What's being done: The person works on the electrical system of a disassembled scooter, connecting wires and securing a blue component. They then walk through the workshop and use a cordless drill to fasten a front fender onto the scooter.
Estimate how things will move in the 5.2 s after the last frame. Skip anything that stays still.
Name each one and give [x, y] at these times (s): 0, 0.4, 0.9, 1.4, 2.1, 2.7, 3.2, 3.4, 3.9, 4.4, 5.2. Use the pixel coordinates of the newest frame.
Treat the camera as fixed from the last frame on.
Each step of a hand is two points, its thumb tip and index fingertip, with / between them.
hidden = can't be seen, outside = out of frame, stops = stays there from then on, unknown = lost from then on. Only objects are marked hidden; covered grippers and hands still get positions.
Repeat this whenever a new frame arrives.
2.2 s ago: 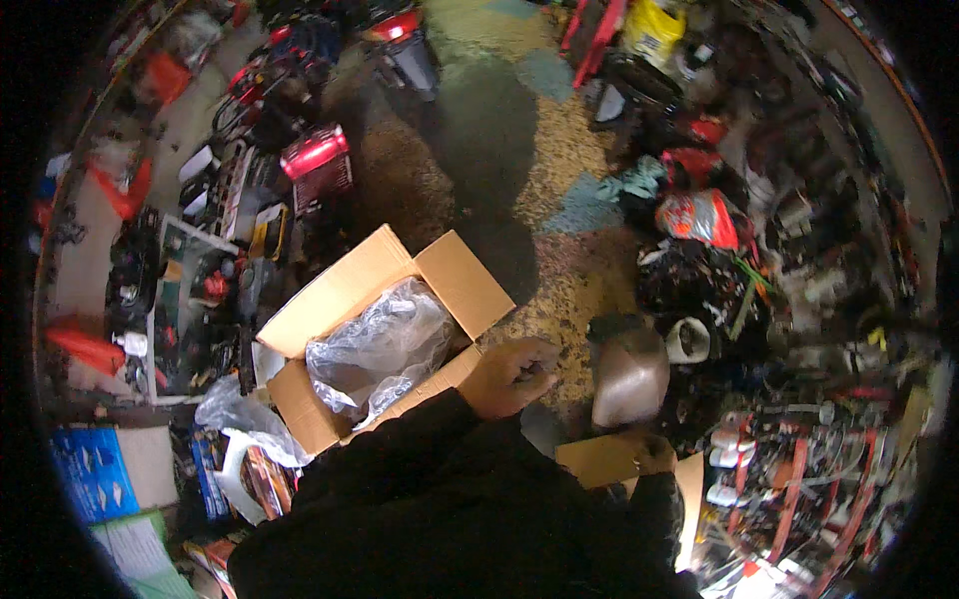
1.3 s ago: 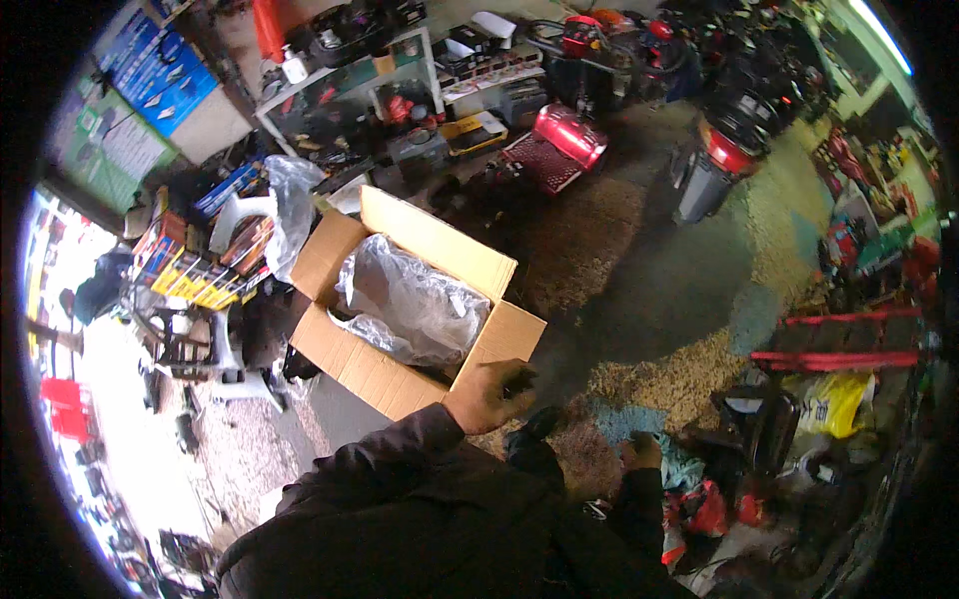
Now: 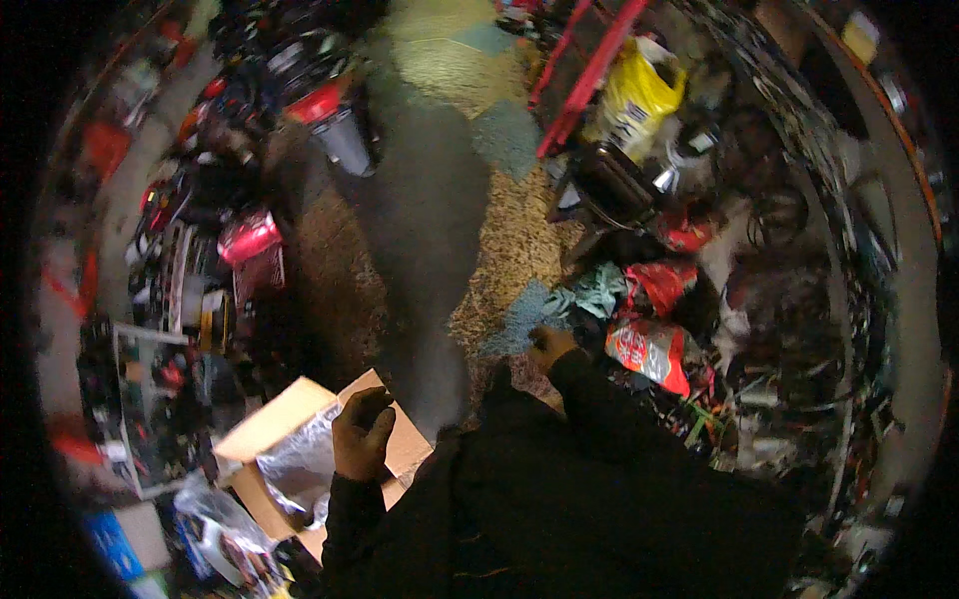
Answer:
left hand: [388, 414]/[381, 393] [439, 339]/[438, 318] [468, 250]/[473, 237] [441, 178]/[442, 173] [399, 141]/[390, 139] [346, 130]/[342, 129] [354, 102]/[353, 105] [361, 81]/[359, 84] [389, 19]/[387, 22] outside outside
right hand: [529, 350]/[534, 339] [562, 328]/[570, 319] [579, 324]/[587, 317] [561, 275]/[572, 272] [513, 154]/[514, 148] [487, 135]/[496, 131] [481, 131]/[493, 130] [471, 117]/[483, 118] [461, 37]/[468, 42] [516, 57]/[524, 59] outside

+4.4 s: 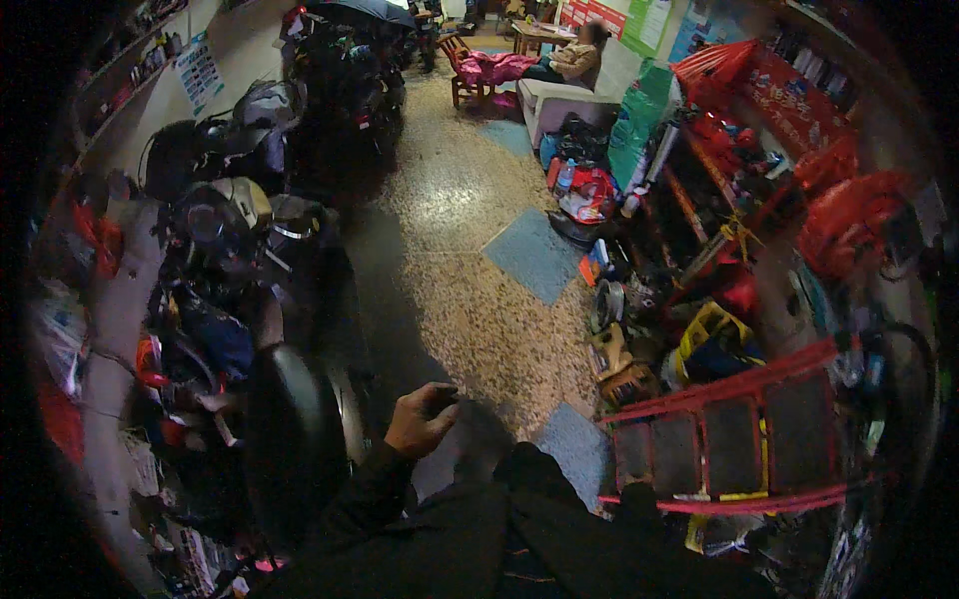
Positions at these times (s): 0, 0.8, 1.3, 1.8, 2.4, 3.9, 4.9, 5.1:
left hand: [455, 409]/[453, 392] [418, 179]/[415, 177] [408, 136]/[408, 133] [477, 119]/[482, 120] [541, 182]/[552, 187] [644, 482]/[644, 492] unknown
right hand: [618, 471]/[626, 466] [547, 218]/[553, 216] [532, 215]/[541, 218] [568, 266]/[575, 274] [462, 383]/[460, 398] [440, 485]/[425, 485] [409, 581]/[399, 575] [405, 589]/[395, 580]

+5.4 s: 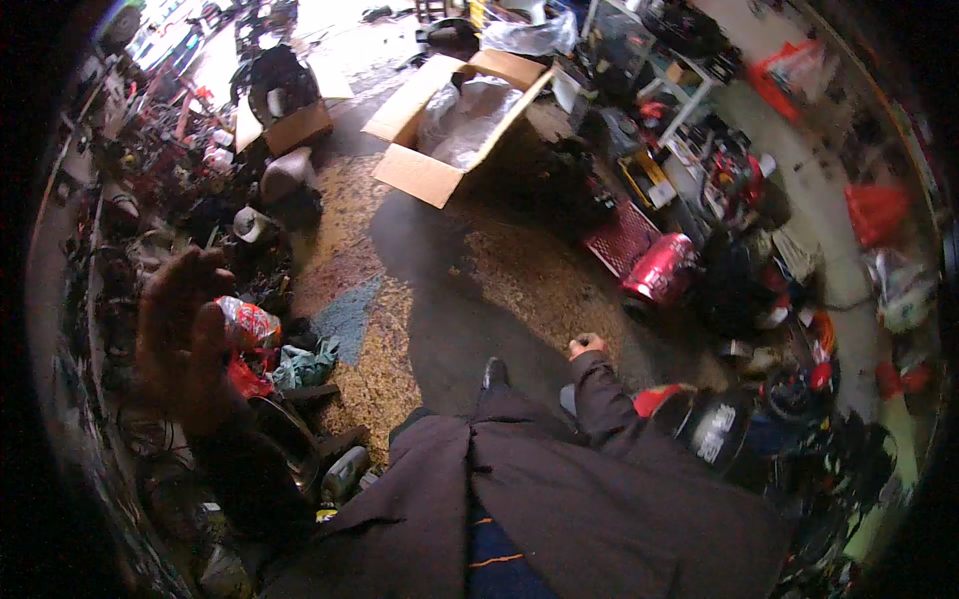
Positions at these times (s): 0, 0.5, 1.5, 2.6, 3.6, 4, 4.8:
left hand: [206, 305]/[185, 253] [219, 275]/[214, 261] [247, 117]/[249, 112] [304, 43]/[307, 41] [270, 39]/[273, 37] [292, 19]/[293, 20] outside
right hand: [570, 341]/[577, 339] [558, 283]/[566, 281] [456, 165]/[467, 167] [480, 156]/[486, 160] [401, 74]/[412, 76] [419, 82]/[425, 83] [421, 16]/[428, 17]

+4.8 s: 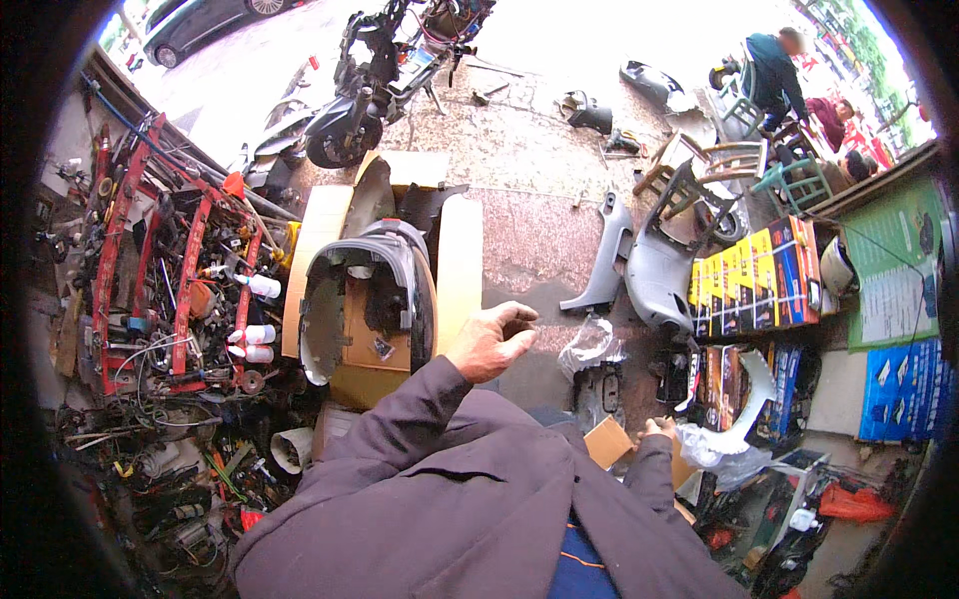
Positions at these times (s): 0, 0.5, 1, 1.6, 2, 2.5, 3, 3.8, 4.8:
left hand: [532, 335]/[534, 318] [525, 228]/[522, 218] [540, 143]/[534, 142] [534, 56]/[532, 55] [530, 45]/[527, 45] [542, 26]/[538, 29] [525, 10]/[522, 13] [519, 3]/[512, 8] [542, 10]/[538, 14]
right hand: [647, 419]/[653, 418] [647, 331]/[650, 329] [645, 208]/[647, 209] [655, 187]/[661, 189] [638, 162]/[642, 165] [618, 81]/[620, 84] [616, 68]/[619, 72] [546, 30]/[547, 31] [615, 83]/[619, 88]

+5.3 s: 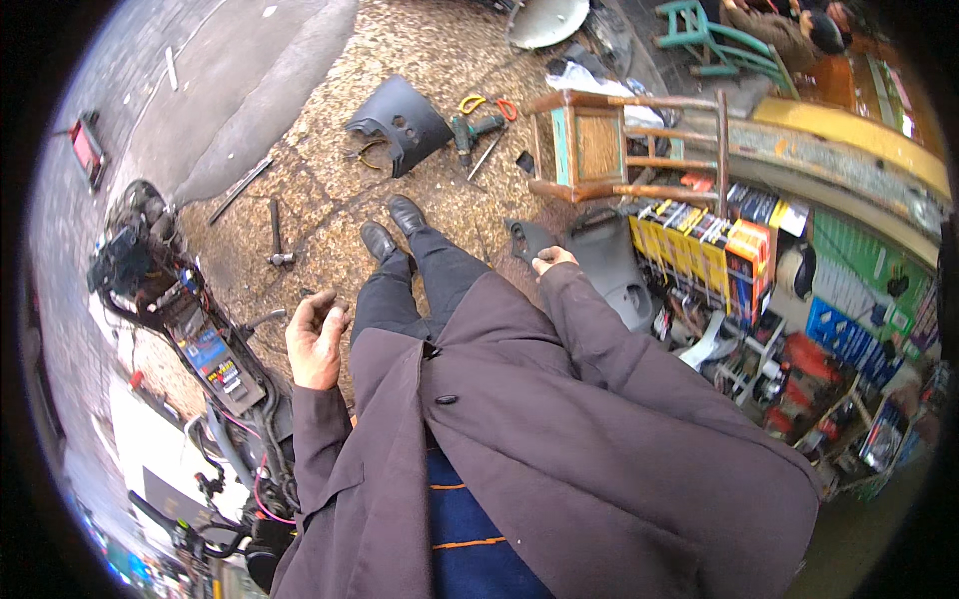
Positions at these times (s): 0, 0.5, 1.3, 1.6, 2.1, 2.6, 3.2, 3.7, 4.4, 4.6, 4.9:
teal and black cordless drill: [469, 132] [469, 132] [469, 132] [467, 141] [506, 144] [453, 121] [392, 51] outside hidden hidden hidden
left hand: [334, 310]/[331, 295] [383, 285]/[381, 276] [418, 239]/[417, 239] [412, 232]/[412, 233] [415, 244]/[411, 243] [339, 210]/[340, 202] [129, 224]/[134, 217] [93, 109]/[97, 110] unknown
right hand: [534, 262]/[541, 255] [515, 258]/[521, 257] [489, 132]/[484, 121] [488, 132]/[481, 123] [515, 172]/[524, 158] [460, 156]/[462, 140] [410, 74]/[406, 65] outside outside unknown

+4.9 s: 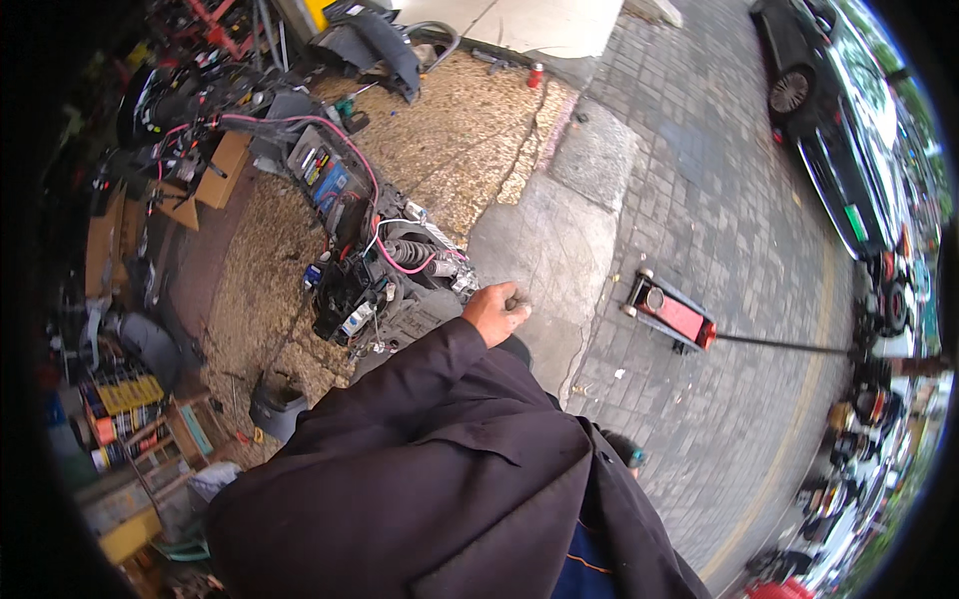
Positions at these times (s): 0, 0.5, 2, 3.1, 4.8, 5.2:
teal and black cordless drill: [625, 449] [680, 318] [489, 6] [350, 47] [319, 59] [318, 58]
left hand: [525, 311]/[523, 302] [547, 203]/[541, 201] [417, 26]/[415, 31] [332, 78]/[332, 82] [311, 89]/[301, 96] [312, 87]/[302, 96]
right hand: [604, 454]/[612, 441] [669, 331]/[672, 315] [490, 5]/[483, 7] [352, 46]/[349, 48] [327, 58]/[323, 60] [327, 58]/[322, 60]

